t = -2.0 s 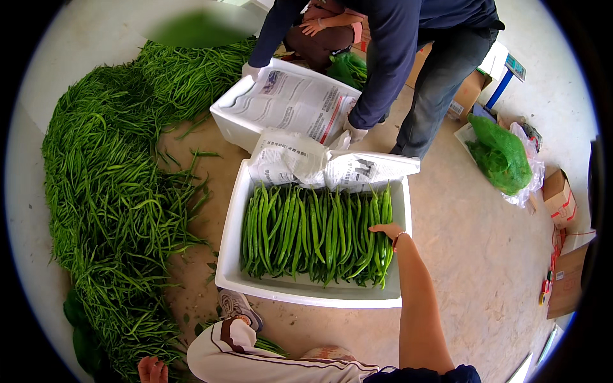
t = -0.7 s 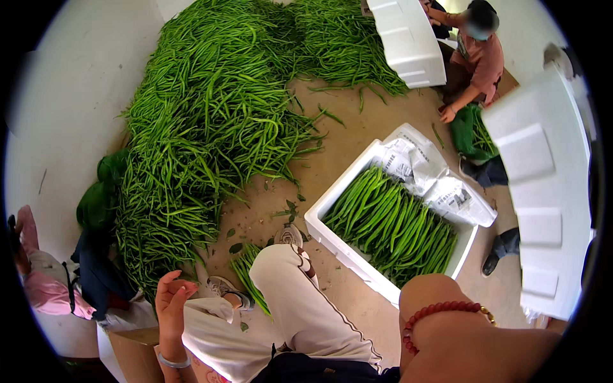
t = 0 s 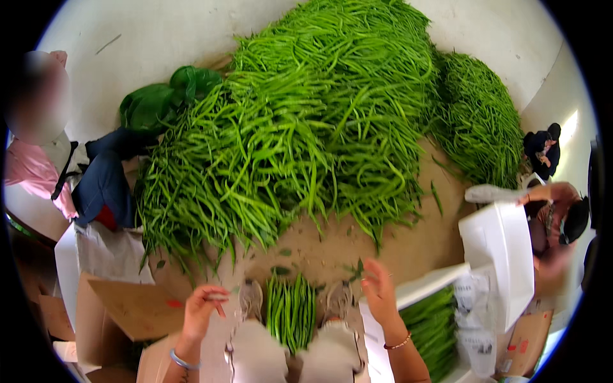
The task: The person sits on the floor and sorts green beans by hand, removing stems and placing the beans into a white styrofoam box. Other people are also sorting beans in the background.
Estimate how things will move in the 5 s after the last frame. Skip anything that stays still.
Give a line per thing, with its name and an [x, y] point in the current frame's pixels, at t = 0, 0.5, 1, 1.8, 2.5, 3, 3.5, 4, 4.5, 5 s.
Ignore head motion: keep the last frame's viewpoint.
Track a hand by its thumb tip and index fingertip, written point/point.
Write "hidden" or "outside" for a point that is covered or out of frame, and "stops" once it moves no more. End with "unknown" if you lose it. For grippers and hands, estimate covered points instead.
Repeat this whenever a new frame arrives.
bunch of long green pods: hidden [322, 194] [251, 244] [275, 247] [263, 251] [257, 253] [244, 274] [239, 274] stops
pair of bent green pods: hidden hidden hidden hidden hidden [344, 237] [313, 241] [72, 299] hidden hidden
left hand: [215, 304]/[219, 292] [281, 261]/[292, 251] [274, 247]/[277, 242] [280, 241]/[286, 237] [269, 245]/[274, 244] [262, 245]/[265, 245] [246, 260]/[249, 259] [233, 257]/[237, 253] [231, 263]/[233, 262] [232, 262]/[234, 261]
right hand: [362, 282]/[367, 263] [317, 221]/[312, 232] [326, 205]/[329, 200] [323, 206]/[330, 202] [316, 207]/[326, 204] [340, 253]/[338, 254] [317, 257]/[318, 244] [124, 306]/[106, 266] [336, 195]/[330, 185] [347, 185]/[346, 187]

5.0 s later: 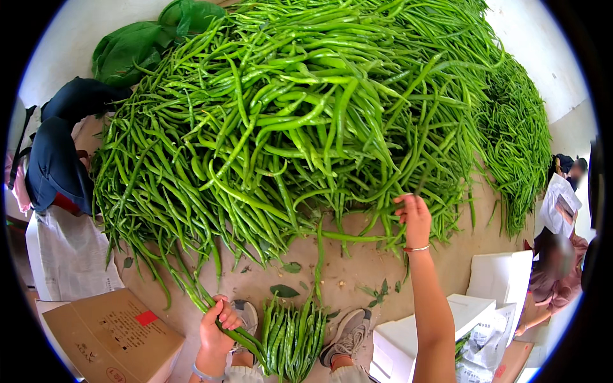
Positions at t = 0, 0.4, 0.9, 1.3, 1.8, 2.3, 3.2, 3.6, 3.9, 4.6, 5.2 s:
bunch of long green pods: [224, 318] [230, 328] [222, 329] [227, 318] [232, 334] [256, 317] [233, 326] [245, 330] [248, 327] [213, 327] [226, 327]
slender green pod: [319, 259] [319, 259] [319, 259] [319, 259] [338, 274] [356, 288] [352, 301] [356, 300] [377, 303] [346, 304] [317, 303]
left hand: [218, 302]/[222, 301] [225, 310]/[229, 307] [215, 302]/[218, 300] [237, 305]/[240, 293] [226, 313]/[226, 292] [264, 309]/[269, 299] [227, 311]/[231, 296] [239, 309]/[244, 299] [252, 316]/[251, 302] [219, 321]/[217, 303] [215, 311]/[227, 313]
right hand: [407, 198]/[403, 199] [312, 274]/[296, 270] [283, 302]/[278, 283] [336, 284]/[327, 275] [320, 290]/[315, 287] [350, 294]/[330, 295] [342, 302]/[336, 293] [351, 301]/[345, 290] [374, 302]/[367, 290] [352, 300]/[354, 286] [321, 313]/[319, 293]

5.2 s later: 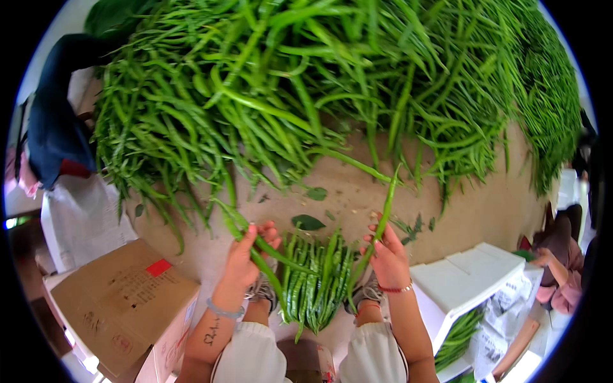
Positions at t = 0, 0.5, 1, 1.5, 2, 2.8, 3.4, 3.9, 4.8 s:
bunch of long green pods: [257, 249] [289, 244] [281, 284] [243, 258] [303, 262] [295, 244] [294, 256] [332, 236] [326, 240]
long light green pod: [356, 164] [356, 164] [356, 164] [395, 213] [329, 267] [330, 235] [317, 270] hidden hidden
left hand: [248, 226]/[262, 230] [284, 235]/[297, 233] [275, 262]/[279, 254] [254, 235]/[270, 218] [330, 248]/[343, 240] [302, 213]/[313, 195] [292, 227]/[302, 232] [352, 265]/[348, 239] [329, 225]/[337, 217]

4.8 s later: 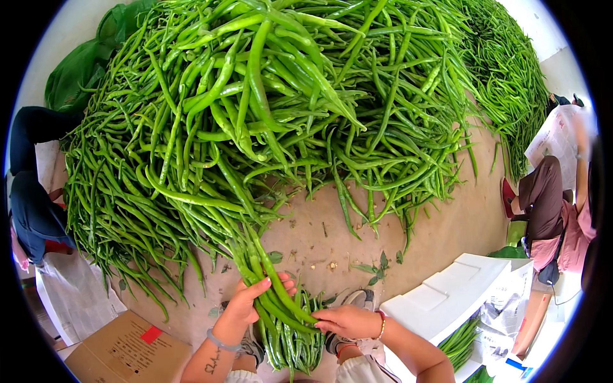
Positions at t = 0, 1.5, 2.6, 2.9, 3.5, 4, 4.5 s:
bunch of long green pods: [269, 290] [279, 306] [286, 300] [274, 328] [479, 335] [437, 298] [435, 298]
left hand: [266, 279]/[275, 270] [291, 312]/[295, 293] [298, 301]/[290, 278] [294, 335]/[284, 295] outside/[462, 357] [206, 370]/[193, 342] [175, 366]/[167, 346]
right hand: [319, 329]/[315, 324] [330, 289]/[320, 272] [296, 323]/[311, 274] [318, 363]/[360, 322] [484, 338]/[492, 324] [440, 302]/[458, 298] [454, 301]/[461, 295]

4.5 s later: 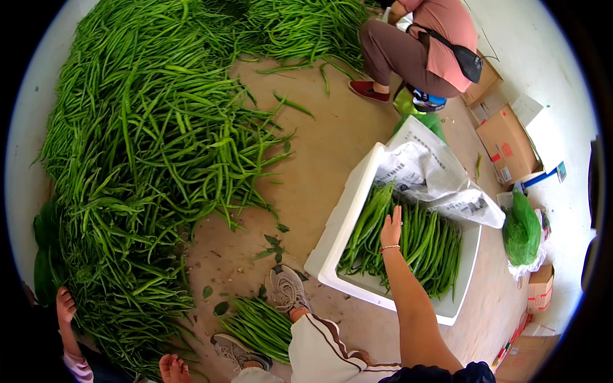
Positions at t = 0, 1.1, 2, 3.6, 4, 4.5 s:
small bunch of long green pods: hidden hidden hidden hidden [212, 268] [181, 303]
left hand: [177, 361]/[169, 352] [206, 329]/[206, 326] [201, 272]/[206, 271] unknown
right hand: [389, 215]/[395, 205] [244, 197]/[249, 179] [246, 174]/[255, 160] [262, 235]/[250, 222] [225, 285]/[209, 279] [263, 195]/[253, 192]

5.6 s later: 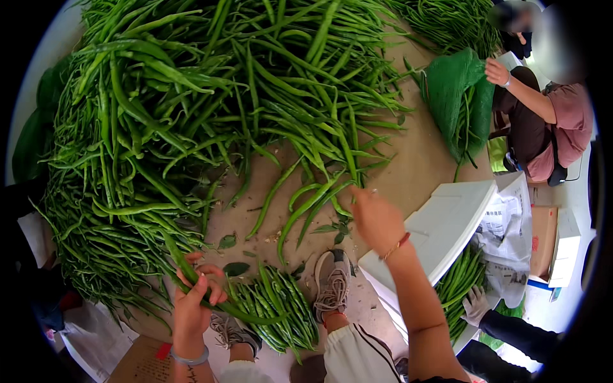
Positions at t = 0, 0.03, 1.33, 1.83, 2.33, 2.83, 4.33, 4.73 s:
small bunch of long green pods: [206, 290] [206, 290] [232, 283] [253, 282] [249, 283] [250, 308] [226, 321] [229, 315]
long arched green pod: [299, 213] [299, 213] [293, 229] hidden hidden hidden hidden hidden
curled green pod: [305, 190] [305, 190] [305, 190] [305, 190] [305, 190] [243, 227] hidden hidden
wavy green pod: [271, 196] [271, 196] [271, 196] [271, 196] [271, 196] hidden [268, 212] [250, 260]
left hand: [208, 273]/[204, 250] [209, 275]/[210, 254] [231, 260]/[237, 261] [250, 263]/[268, 263] [251, 268]/[255, 266] [251, 289]/[255, 293] [229, 316]/[229, 308] [228, 308]/[231, 298]
right hand: [352, 203]/[355, 185] [358, 190]/[362, 177] [320, 227]/[317, 214] [276, 294]/[250, 288] [337, 204]/[342, 195] [269, 269]/[266, 245] [283, 227]/[270, 219] [291, 289]/[280, 288]

